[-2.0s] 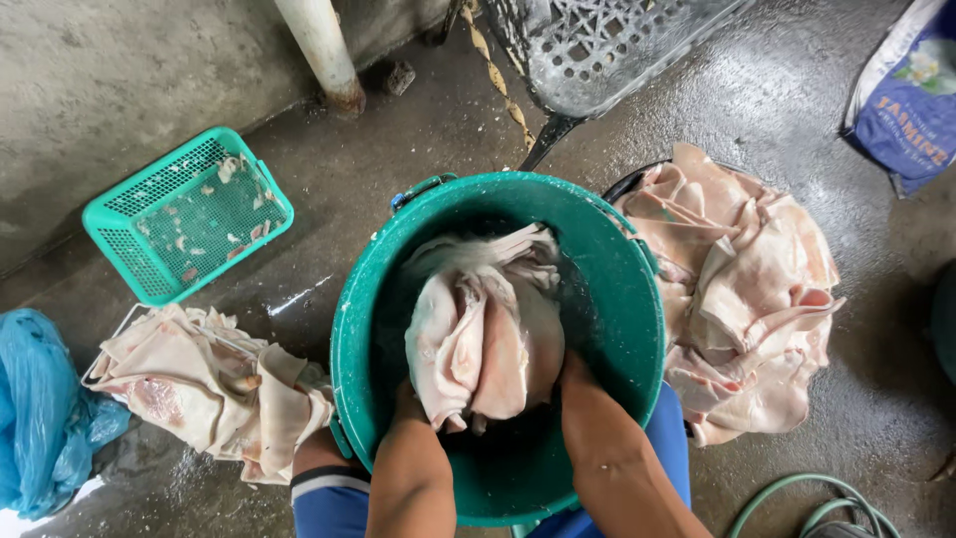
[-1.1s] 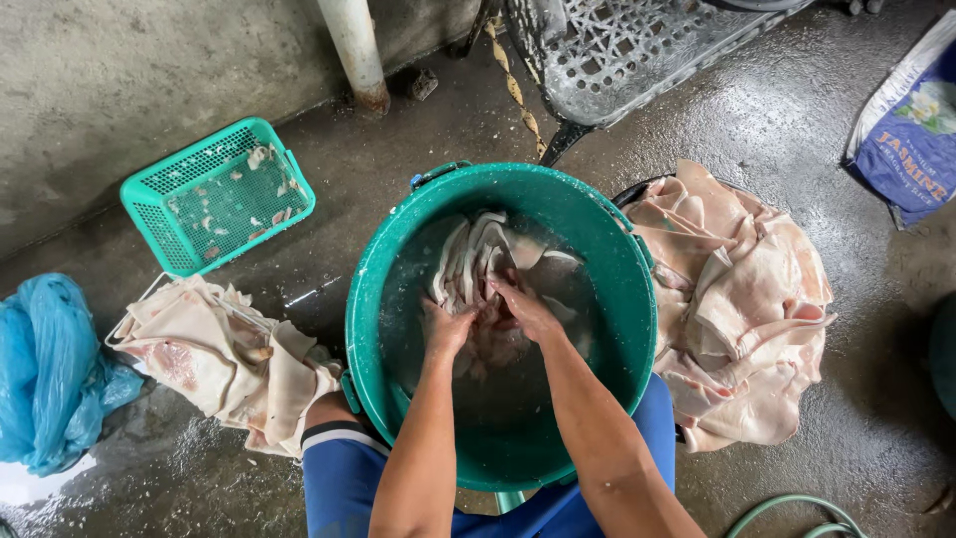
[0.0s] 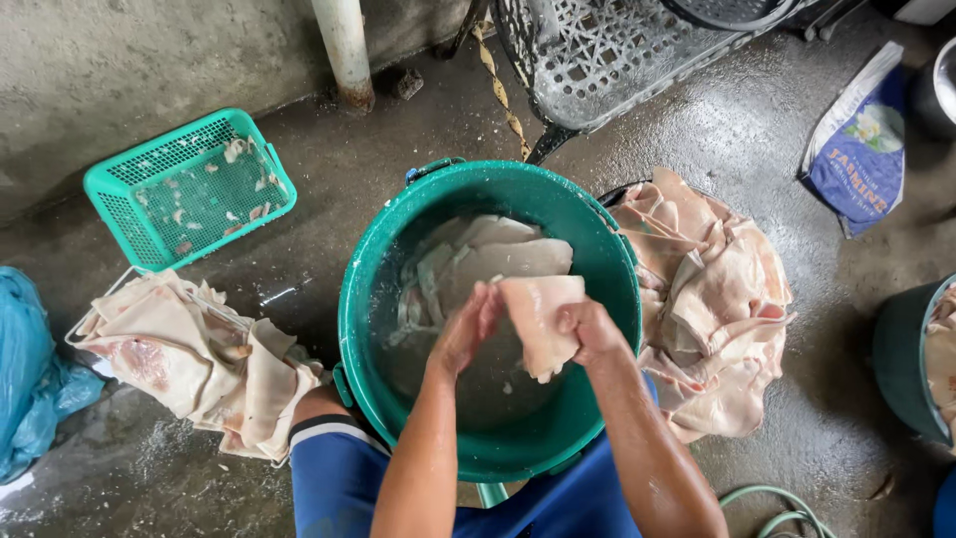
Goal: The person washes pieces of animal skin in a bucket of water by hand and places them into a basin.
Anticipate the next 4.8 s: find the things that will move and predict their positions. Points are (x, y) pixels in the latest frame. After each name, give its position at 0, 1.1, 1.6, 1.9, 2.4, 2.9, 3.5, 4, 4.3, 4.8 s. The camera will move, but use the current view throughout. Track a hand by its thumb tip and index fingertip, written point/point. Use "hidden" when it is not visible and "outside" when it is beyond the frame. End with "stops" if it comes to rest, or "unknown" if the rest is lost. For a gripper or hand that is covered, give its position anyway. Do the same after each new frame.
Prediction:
bunch of pale pink animal skin pieces: (515, 299) (477, 286) (478, 297) (478, 310) (484, 333) (487, 322) (496, 348) (498, 358) (486, 366) (482, 371)
left hand: (482, 290)/(498, 285) (442, 330)/(438, 345) (438, 323)/(435, 333) (419, 312)/(439, 315) (428, 316)/(426, 332) (437, 312)/(429, 332) (466, 282)/(471, 297) (491, 300)/(477, 300) (471, 302)/(458, 301) (453, 312)/(446, 315)
right hand: (566, 324)/(541, 306) (488, 293)/(493, 268) (515, 274)/(510, 243) (488, 295)/(489, 245) (493, 298)/(491, 288) (528, 335)/(530, 321) (508, 326)/(510, 283) (508, 327)/(502, 296) (503, 325)/(500, 298) (499, 326)/(499, 311)

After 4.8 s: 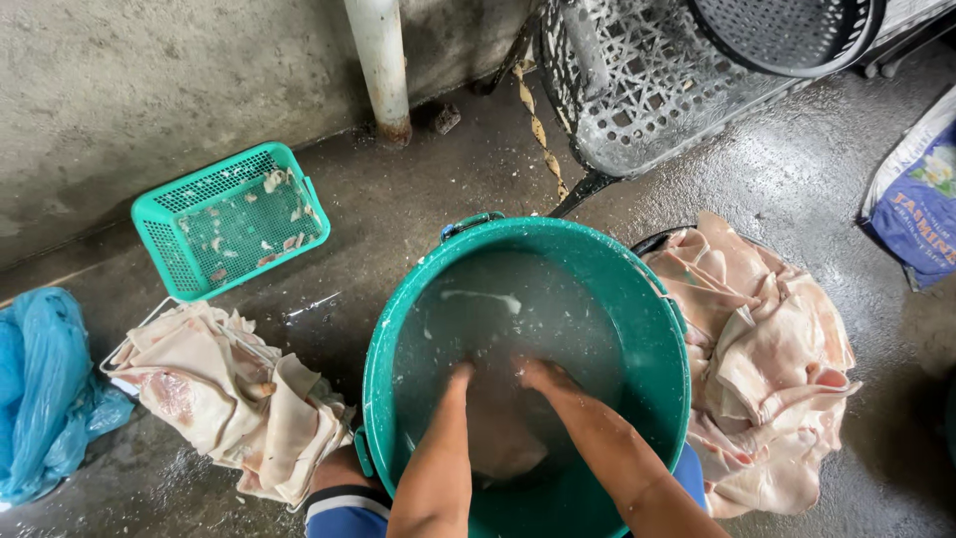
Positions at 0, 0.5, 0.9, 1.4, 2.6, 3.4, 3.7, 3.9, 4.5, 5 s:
bunch of pale pink animal skin pieces: (500, 423) (498, 428) (504, 438) (494, 426) (512, 363) (504, 378) (508, 381) (513, 383) (516, 406) (501, 401)
left hand: (473, 358)/(466, 360) (476, 375)/(470, 367) (488, 387)/(480, 382) (460, 351)/(456, 354) (486, 369)/(480, 356) (476, 362)/(459, 356) (486, 358)/(472, 344) (497, 357)/(482, 344) (523, 368)/(533, 350) (471, 407)/(474, 393)
right hand: (520, 377)/(520, 359) (519, 360)/(520, 350) (536, 368)/(545, 358) (532, 414)/(521, 396) (530, 330)/(562, 301) (519, 365)/(520, 343) (537, 391)/(534, 376) (535, 410)/(534, 404) (533, 442)/(522, 424) (522, 472)/(506, 426)

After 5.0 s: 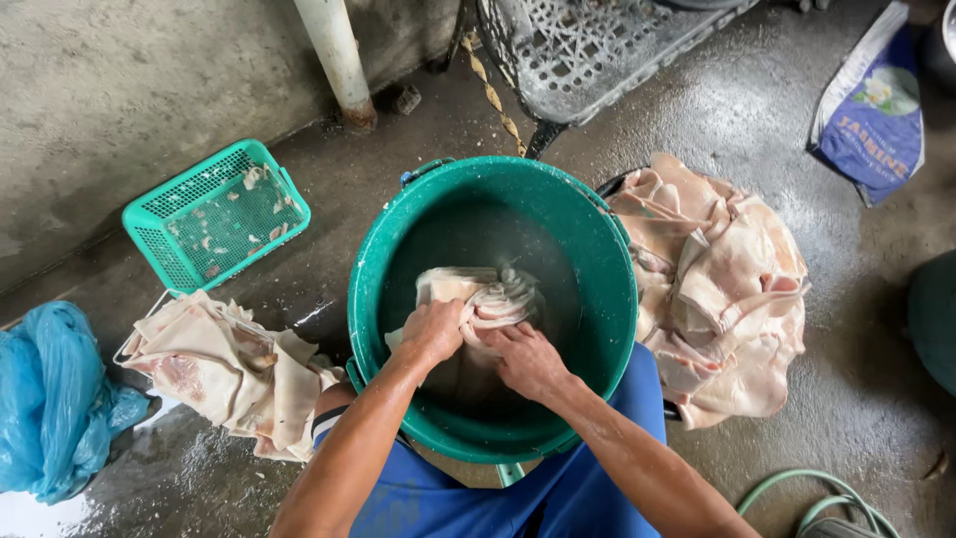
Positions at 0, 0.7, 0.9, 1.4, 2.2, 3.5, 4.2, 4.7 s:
bunch of pale pink animal skin pieces: (478, 314) (491, 358) (485, 363) (455, 351) (466, 347) (492, 334) (499, 320) (512, 309)
left hand: (453, 324)/(456, 313) (470, 386)/(485, 371) (458, 377)/(457, 382) (433, 371)/(431, 368) (433, 332)/(410, 312) (487, 348)/(459, 322) (443, 290)/(468, 301) (454, 332)/(452, 334)
right hand: (502, 368)/(483, 331) (499, 322)/(488, 313) (511, 335)/(503, 330) (470, 339)/(481, 336) (483, 316)/(484, 317) (520, 321)/(529, 327) (478, 320)/(480, 307) (444, 321)/(438, 292)

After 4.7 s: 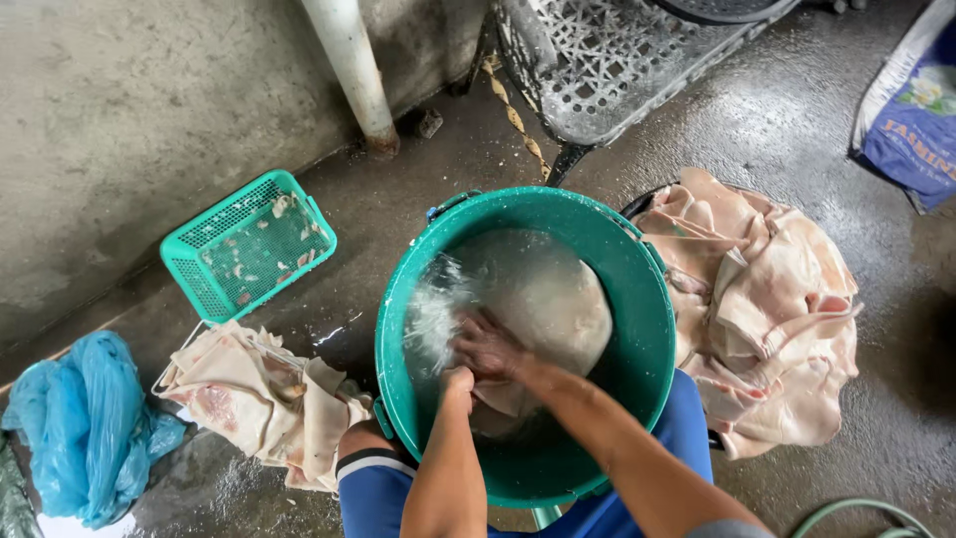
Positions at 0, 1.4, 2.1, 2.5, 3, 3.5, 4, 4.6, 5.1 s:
bunch of pale pink animal skin pieces: (530, 332) (507, 305) (462, 303) (477, 307) (497, 325) (505, 344) (532, 357) (525, 357) (510, 360)
left hand: (470, 357)/(469, 358) (539, 375)/(517, 312) (463, 336)/(457, 341) (465, 344)/(463, 338) (499, 313)/(472, 273) (498, 349)/(494, 349) (511, 382)/(511, 376) (497, 387)/(492, 383) (491, 376)/(488, 362)
right hand: (460, 346)/(453, 318) (512, 299)/(520, 282) (490, 327)/(501, 302) (521, 312)/(526, 319) (531, 362)/(528, 343) (496, 331)/(482, 297) (534, 339)/(529, 315) (532, 339)/(537, 323) (519, 360)/(531, 333)

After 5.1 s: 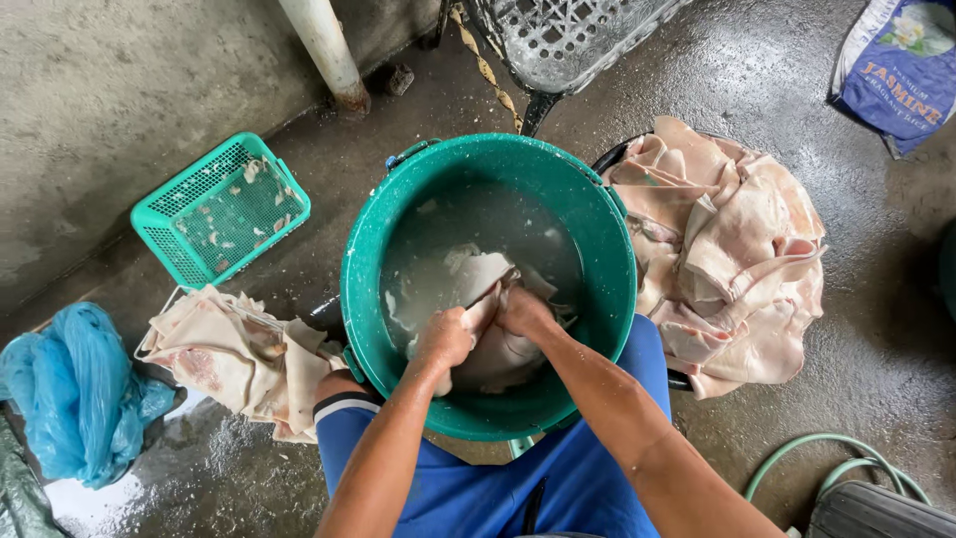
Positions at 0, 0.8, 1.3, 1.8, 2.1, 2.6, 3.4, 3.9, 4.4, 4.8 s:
bunch of pale pink animal skin pieces: (485, 317) (474, 298) (482, 288) (493, 311) (495, 330) (485, 338) (499, 334) (493, 336) (493, 335) (487, 315)
left hand: (465, 332)/(463, 319) (502, 324)/(482, 282) (431, 314)/(415, 264) (414, 283)/(407, 273) (436, 306)/(422, 296) (437, 319)/(444, 306) (462, 316)/(458, 295) (454, 327)/(454, 325) (440, 315)/(441, 318) (454, 296)/(452, 300)
right hand: (495, 317)/(508, 292) (506, 272)/(519, 240) (471, 316)/(470, 299) (471, 280)/(475, 251) (469, 294)/(475, 281) (490, 299)/(495, 295) (495, 289)/(506, 278) (496, 214)/(535, 202) (415, 259)/(419, 236) (523, 279)/(521, 278)

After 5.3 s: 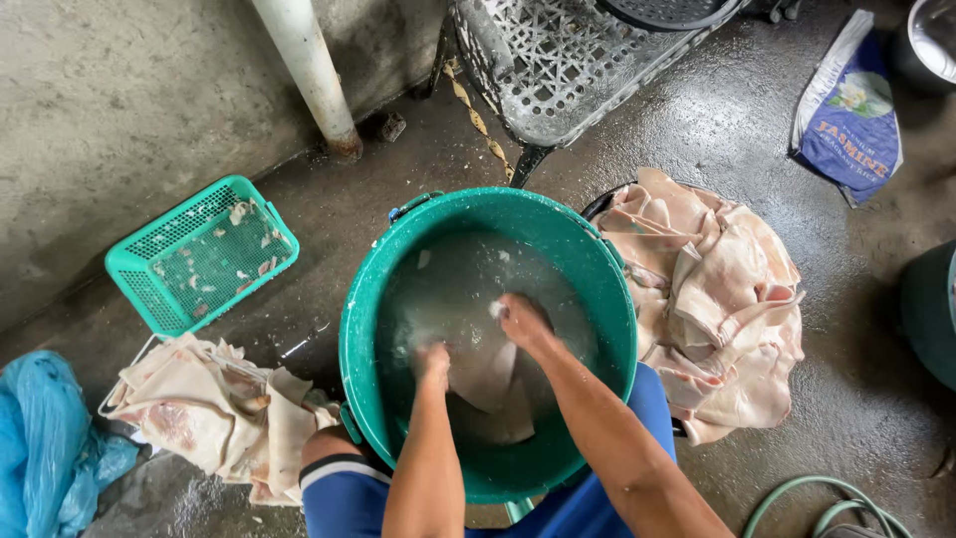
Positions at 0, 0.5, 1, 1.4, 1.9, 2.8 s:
bunch of pale pink animal skin pieces: (481, 366) (485, 336) (483, 350) (510, 326) (497, 373) (492, 306)
left hand: (440, 337)/(431, 335) (454, 331)/(454, 318) (452, 338)/(441, 332) (440, 305)/(438, 277) (466, 369)/(452, 358) (467, 289)/(466, 278)
right hand: (503, 310)/(497, 299) (501, 313)/(498, 301) (487, 342)/(482, 314) (564, 349)/(555, 315) (498, 359)/(495, 351) (557, 336)/(552, 315)

